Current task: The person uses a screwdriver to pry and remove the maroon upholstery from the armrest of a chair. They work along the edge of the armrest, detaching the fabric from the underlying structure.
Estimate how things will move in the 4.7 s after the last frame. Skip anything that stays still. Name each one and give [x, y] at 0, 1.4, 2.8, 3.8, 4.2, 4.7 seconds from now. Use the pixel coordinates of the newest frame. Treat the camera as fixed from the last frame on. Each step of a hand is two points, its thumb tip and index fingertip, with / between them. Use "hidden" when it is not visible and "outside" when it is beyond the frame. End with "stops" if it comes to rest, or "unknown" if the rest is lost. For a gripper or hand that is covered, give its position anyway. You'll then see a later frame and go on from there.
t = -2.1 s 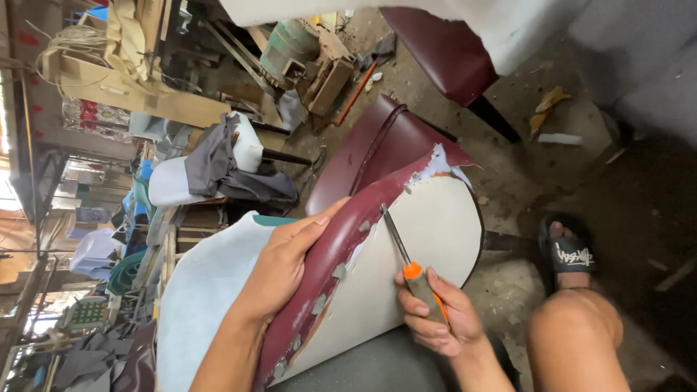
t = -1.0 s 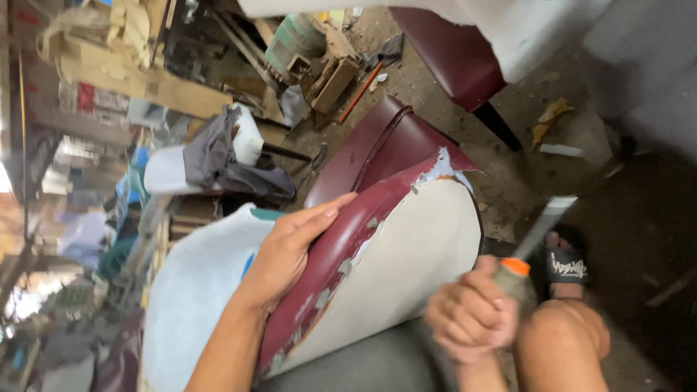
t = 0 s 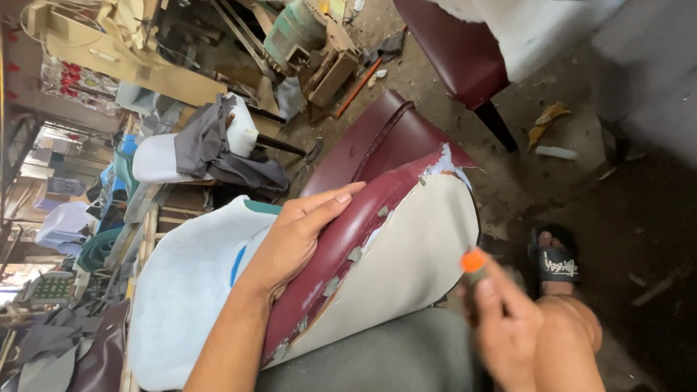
screwdriver with orange and grey handle: [473, 261] [425, 266] [397, 278] [460, 257] [467, 289] [452, 266]
left hand: [345, 199]/[368, 187] [349, 198]/[369, 185] [360, 208]/[369, 179] [356, 200]/[366, 184] [410, 281]/[426, 253] [363, 164]/[385, 173]
right hand: [487, 281]/[477, 256] [422, 283]/[423, 268] [400, 281]/[407, 322] [470, 279]/[460, 246] [483, 306]/[469, 272] [464, 286]/[463, 254]

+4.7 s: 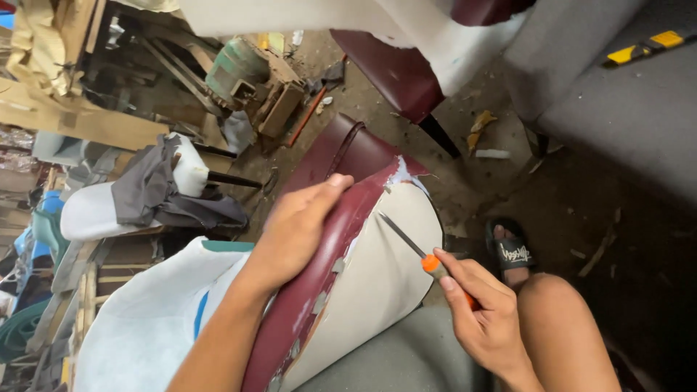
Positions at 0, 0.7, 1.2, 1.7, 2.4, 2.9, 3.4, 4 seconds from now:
screwdriver with orange and grey handle: [431, 264] [431, 261] [405, 273] [503, 272] [427, 263] [440, 254] [420, 265] [401, 280]
left hand: [338, 178]/[356, 185] [318, 165]/[359, 180] [323, 166]/[360, 180] [324, 162]/[365, 181] [323, 160]/[365, 181] [298, 156]/[362, 185] [282, 150]/[364, 181] [284, 152]/[362, 182]
right hand: [446, 281]/[439, 251] [444, 283]/[431, 253] [415, 295]/[409, 280] [476, 262]/[494, 308] [429, 286]/[437, 254] [447, 270]/[440, 245] [420, 283]/[429, 259] [415, 285]/[393, 298]

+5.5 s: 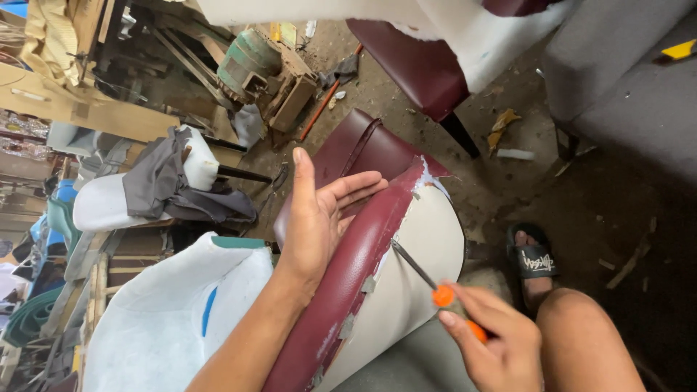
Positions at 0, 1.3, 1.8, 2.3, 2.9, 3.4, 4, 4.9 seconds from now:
screwdriver with orange and grey handle: [442, 295] [416, 305] [419, 301] [434, 303] [416, 309] [447, 316] [434, 307] [452, 301]
left hand: [295, 154]/[384, 178] [293, 156]/[374, 174] [292, 156]/[375, 176] [292, 155]/[376, 176] [281, 157]/[371, 173] [287, 155]/[374, 174] [294, 154]/[375, 176] [292, 151]/[375, 174]
right hand: [442, 314]/[442, 289] [429, 314]/[397, 310] [423, 286]/[414, 334] [442, 318]/[437, 291] [429, 312]/[397, 322] [424, 307]/[445, 349] [433, 324]/[439, 291] [454, 317]/[467, 289]

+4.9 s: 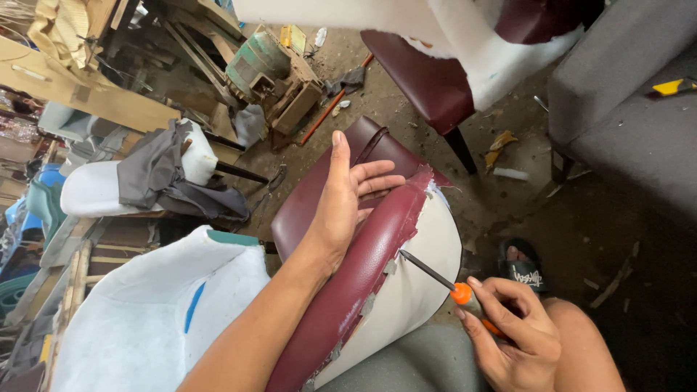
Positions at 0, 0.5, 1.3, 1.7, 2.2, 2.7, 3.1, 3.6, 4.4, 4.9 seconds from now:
screwdriver with orange and grey handle: [461, 293] [444, 285] [439, 303] [445, 303] [446, 309] [433, 311] [415, 311] [422, 305] [453, 304] [466, 304]
left hand: [333, 134]/[398, 167] [323, 139]/[391, 165] [324, 135]/[392, 161] [325, 133]/[391, 161] [326, 134]/[390, 161] [341, 157]/[371, 166] [350, 150]/[372, 163] [358, 146]/[382, 163] [362, 143]/[384, 160] [335, 236]/[345, 209]
right hand: [462, 309]/[476, 282] [440, 291]/[448, 276] [443, 322]/[444, 285] [449, 321]/[446, 290] [448, 324]/[453, 293] [429, 329]/[435, 297] [428, 310]/[396, 321] [433, 296]/[416, 335] [457, 318]/[460, 302] [472, 325]/[473, 294]

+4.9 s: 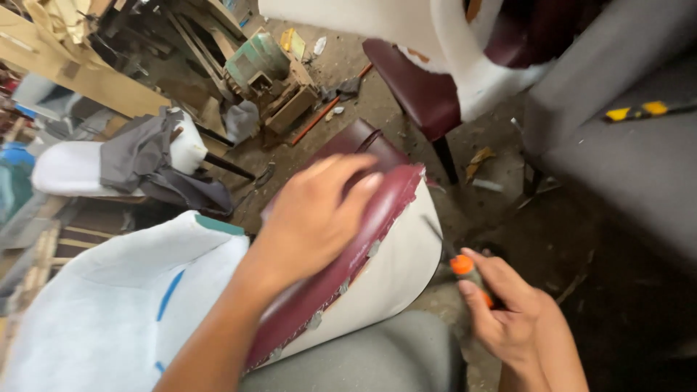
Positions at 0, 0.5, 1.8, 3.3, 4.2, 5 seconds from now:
screwdriver with orange and grey handle: [462, 265] [447, 268] [428, 268] [425, 256] [423, 270] [544, 228]
left hand: [373, 179]/[375, 166] [338, 234]/[354, 203] [340, 232]/[358, 202] [336, 231]/[354, 201] [336, 229]/[354, 199] [379, 251]/[369, 266]
right hand: [466, 283]/[469, 256] [450, 285]/[459, 259] [429, 280]/[434, 257] [419, 261]/[433, 258] [436, 256]/[414, 297] [558, 232]/[524, 240]

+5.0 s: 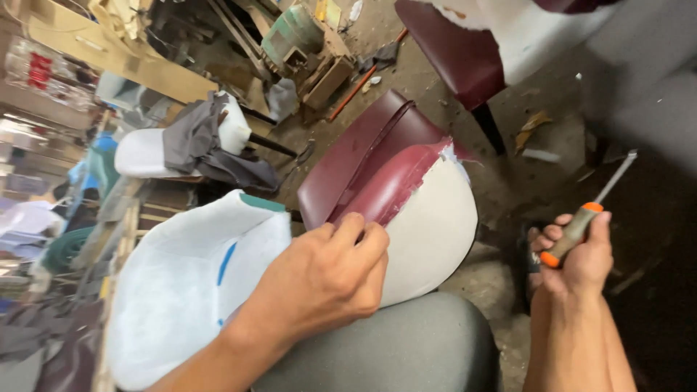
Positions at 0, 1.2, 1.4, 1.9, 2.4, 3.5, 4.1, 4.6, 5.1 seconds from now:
screwdriver with orange and grey handle: [591, 208] [409, 330] [431, 282] [450, 262] [444, 238] [431, 223] [422, 253] [514, 245] [479, 262]
left hand: [368, 245]/[361, 260] [307, 354]/[322, 347] [252, 287]/[161, 238] [323, 250]/[344, 207] [323, 248]/[344, 204] [320, 245]/[343, 201] [317, 251]/[336, 206] [318, 245]/[341, 199] [326, 246]/[344, 202]
right hand: [608, 212]/[565, 222] [421, 338]/[407, 315] [435, 291]/[441, 269] [455, 275]/[462, 253] [447, 241]/[449, 241] [436, 233]/[434, 225] [428, 259]/[430, 273] [514, 245]/[485, 277] [485, 272]/[461, 270]

